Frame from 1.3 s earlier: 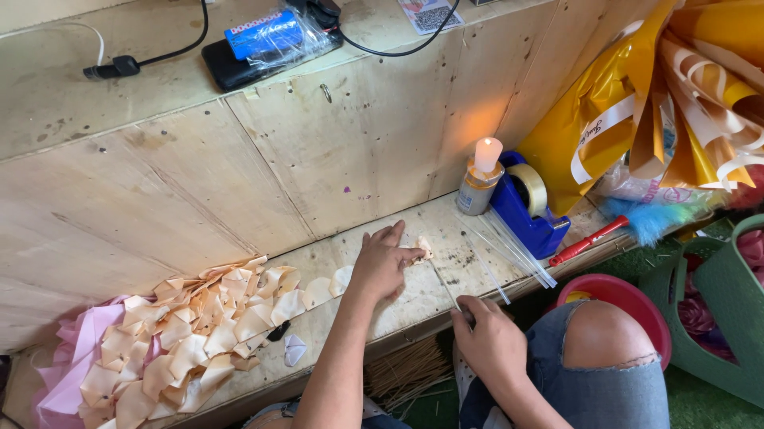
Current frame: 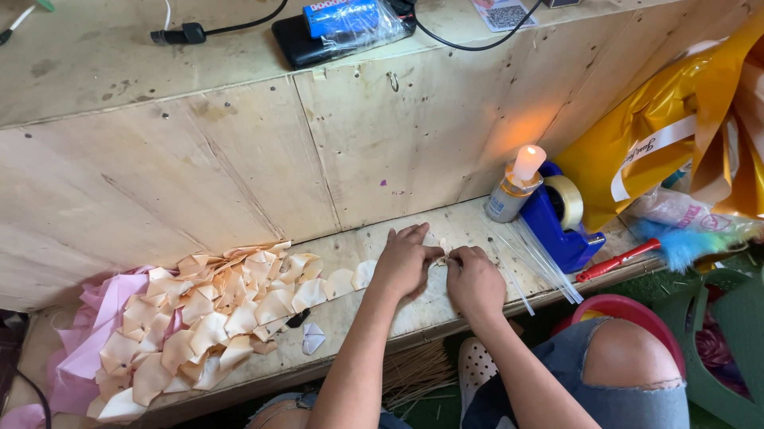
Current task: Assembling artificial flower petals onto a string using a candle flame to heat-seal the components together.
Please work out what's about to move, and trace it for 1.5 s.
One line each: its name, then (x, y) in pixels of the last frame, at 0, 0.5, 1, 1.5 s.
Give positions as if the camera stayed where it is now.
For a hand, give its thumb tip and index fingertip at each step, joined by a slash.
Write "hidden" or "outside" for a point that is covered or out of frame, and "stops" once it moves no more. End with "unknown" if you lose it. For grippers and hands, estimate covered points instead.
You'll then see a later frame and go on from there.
thin wooden stick with peach petal bud: (446, 254) (446, 258) (461, 285) (458, 286)
right hand: (448, 263)/(451, 260) (449, 266)/(450, 262) (482, 323)/(479, 320) (477, 324)/(475, 318)

